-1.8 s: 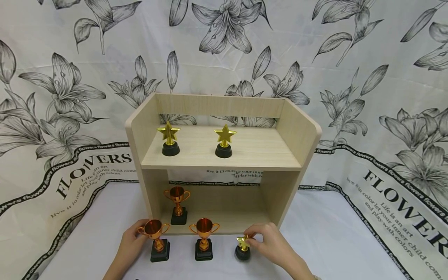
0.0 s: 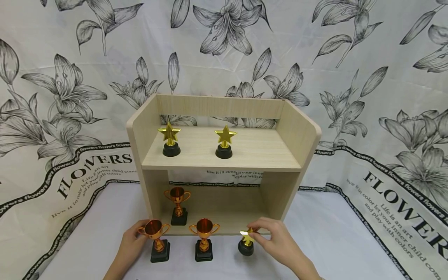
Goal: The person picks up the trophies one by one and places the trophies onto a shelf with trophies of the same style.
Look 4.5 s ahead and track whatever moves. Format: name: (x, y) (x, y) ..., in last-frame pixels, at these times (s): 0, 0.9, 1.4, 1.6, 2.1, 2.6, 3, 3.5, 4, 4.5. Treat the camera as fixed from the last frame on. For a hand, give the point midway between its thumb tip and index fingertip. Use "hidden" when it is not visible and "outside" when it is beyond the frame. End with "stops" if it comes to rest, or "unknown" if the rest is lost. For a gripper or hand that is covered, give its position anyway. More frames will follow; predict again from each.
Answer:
gold star trophy with round black base: (246, 243) (250, 237) (253, 235) (255, 233) (256, 232) (257, 232) (258, 230) (259, 229) stops
right hand: (255, 232) (259, 227) (263, 224) (264, 222) (265, 221) (266, 220) (266, 218) (267, 217) (269, 215) (269, 213)

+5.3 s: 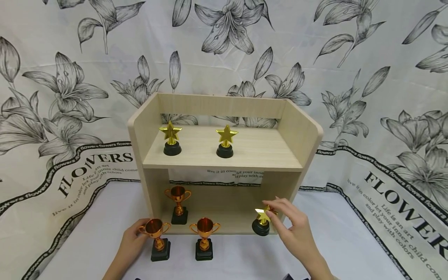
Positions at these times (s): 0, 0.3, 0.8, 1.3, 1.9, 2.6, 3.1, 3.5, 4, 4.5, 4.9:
gold star trophy with round black base: (262, 222) (263, 220) (264, 216) (265, 212) (265, 207) (266, 201) (269, 196) (270, 192) (271, 186) (271, 177) (270, 174)
right hand: (272, 209) (273, 206) (274, 203) (276, 198) (276, 193) (275, 185) (278, 179) (280, 175) (281, 170) (281, 161) (280, 156)

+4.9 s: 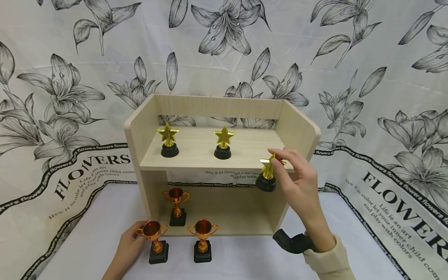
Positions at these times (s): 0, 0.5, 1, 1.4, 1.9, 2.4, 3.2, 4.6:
gold star trophy with round black base: (267, 175) (268, 168) (269, 164) (270, 159) (271, 154) (273, 148) stops
right hand: (278, 157) (279, 150) (280, 146) (282, 141) (283, 137) (285, 132) stops

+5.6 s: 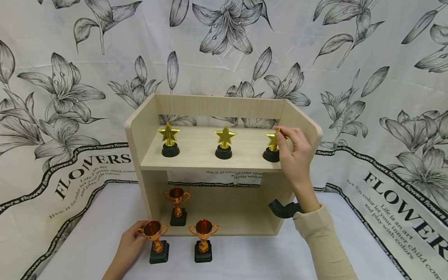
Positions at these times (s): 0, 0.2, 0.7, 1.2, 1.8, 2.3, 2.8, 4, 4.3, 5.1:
right hand: (283, 131) (283, 131) (283, 131) (284, 130) (287, 128) (289, 130) (290, 137) (288, 165) (286, 173) (281, 185)

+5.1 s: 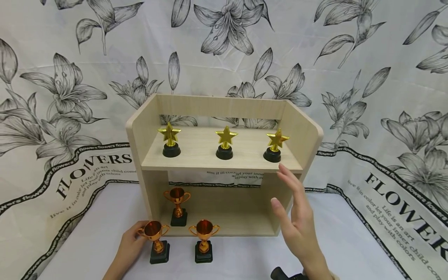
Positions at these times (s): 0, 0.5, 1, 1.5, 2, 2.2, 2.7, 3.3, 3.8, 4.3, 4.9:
right hand: (282, 185) (276, 188) (263, 192) (253, 195) (242, 201) (239, 203) (232, 208) (224, 212) (219, 215) (213, 220) (209, 224)

